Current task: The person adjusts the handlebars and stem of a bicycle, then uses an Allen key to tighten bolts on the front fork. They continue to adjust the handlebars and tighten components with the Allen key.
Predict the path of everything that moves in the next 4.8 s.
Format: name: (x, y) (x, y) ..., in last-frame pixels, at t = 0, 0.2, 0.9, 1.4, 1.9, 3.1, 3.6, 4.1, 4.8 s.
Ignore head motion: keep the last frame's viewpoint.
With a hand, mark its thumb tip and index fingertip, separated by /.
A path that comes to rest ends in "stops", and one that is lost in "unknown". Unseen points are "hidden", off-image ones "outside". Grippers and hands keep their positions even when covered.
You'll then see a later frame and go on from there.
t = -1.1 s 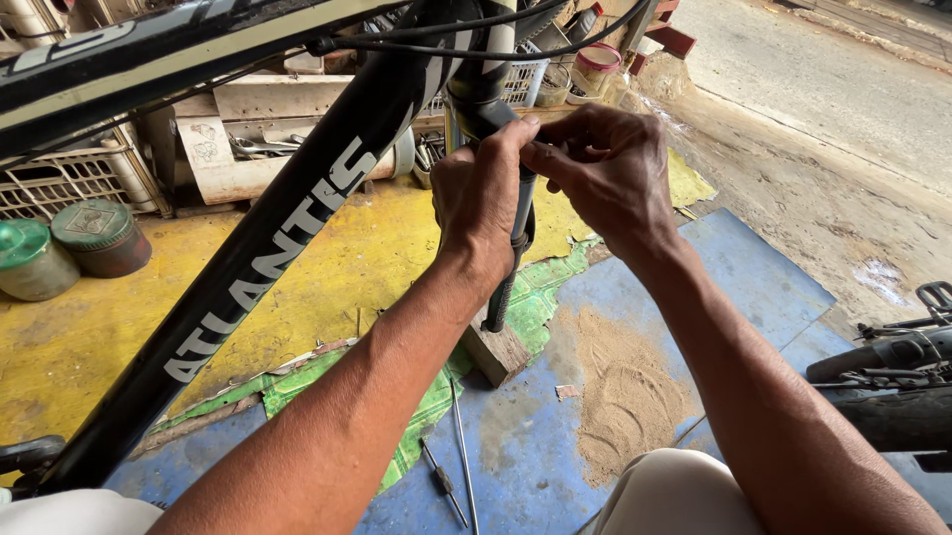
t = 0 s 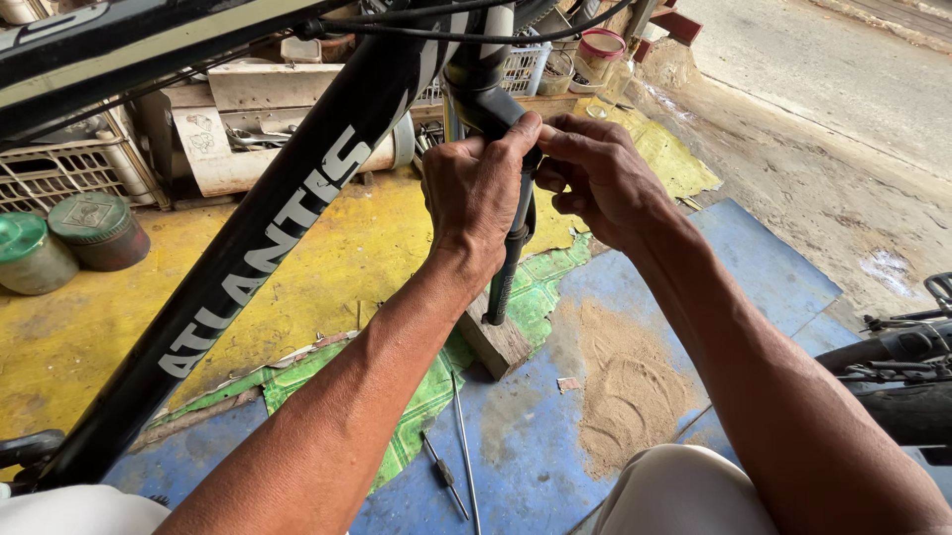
left hand: (532, 119)/(532, 164) (528, 118)/(524, 170) (535, 116)/(508, 181) (542, 115)/(524, 165) (530, 114)/(513, 173) (527, 151)/(501, 182) (461, 233)/(451, 242) (427, 301)/(417, 305) (386, 311)/(376, 309)
right hand: (539, 131)/(525, 138) (543, 130)/(528, 141) (540, 117)/(523, 142) (538, 121)/(528, 142) (533, 123)/(518, 136) (559, 133)/(557, 156) (473, 389)/(481, 394) (439, 434)/(459, 438) outside

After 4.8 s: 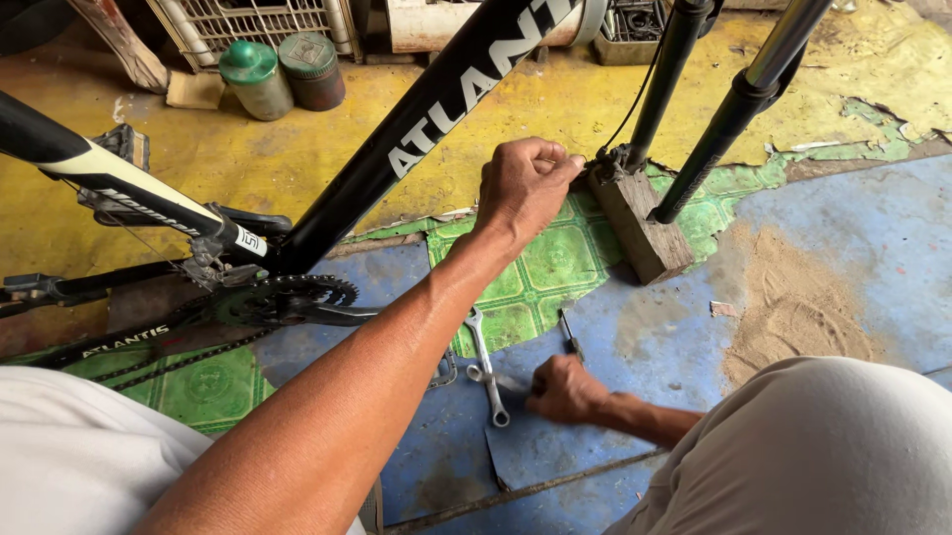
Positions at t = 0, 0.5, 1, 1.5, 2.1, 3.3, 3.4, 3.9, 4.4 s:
long silver Allen key: (595, 357) (595, 357) (624, 328) (774, 252) outside hidden hidden hidden hidden
silver double ring wrench: (521, 386) (507, 373) (538, 384) (538, 384) (538, 384) (538, 384) (538, 384) hidden hidden
left hand: (581, 163)/(566, 164) (564, 165)/(547, 160) (616, 154)/(594, 158) (711, 85)/(674, 108) outside unknown
right hand: (522, 399)/(536, 393) (478, 376)/(514, 368) (598, 311)/(602, 327) (740, 206)/(734, 213) outside unknown

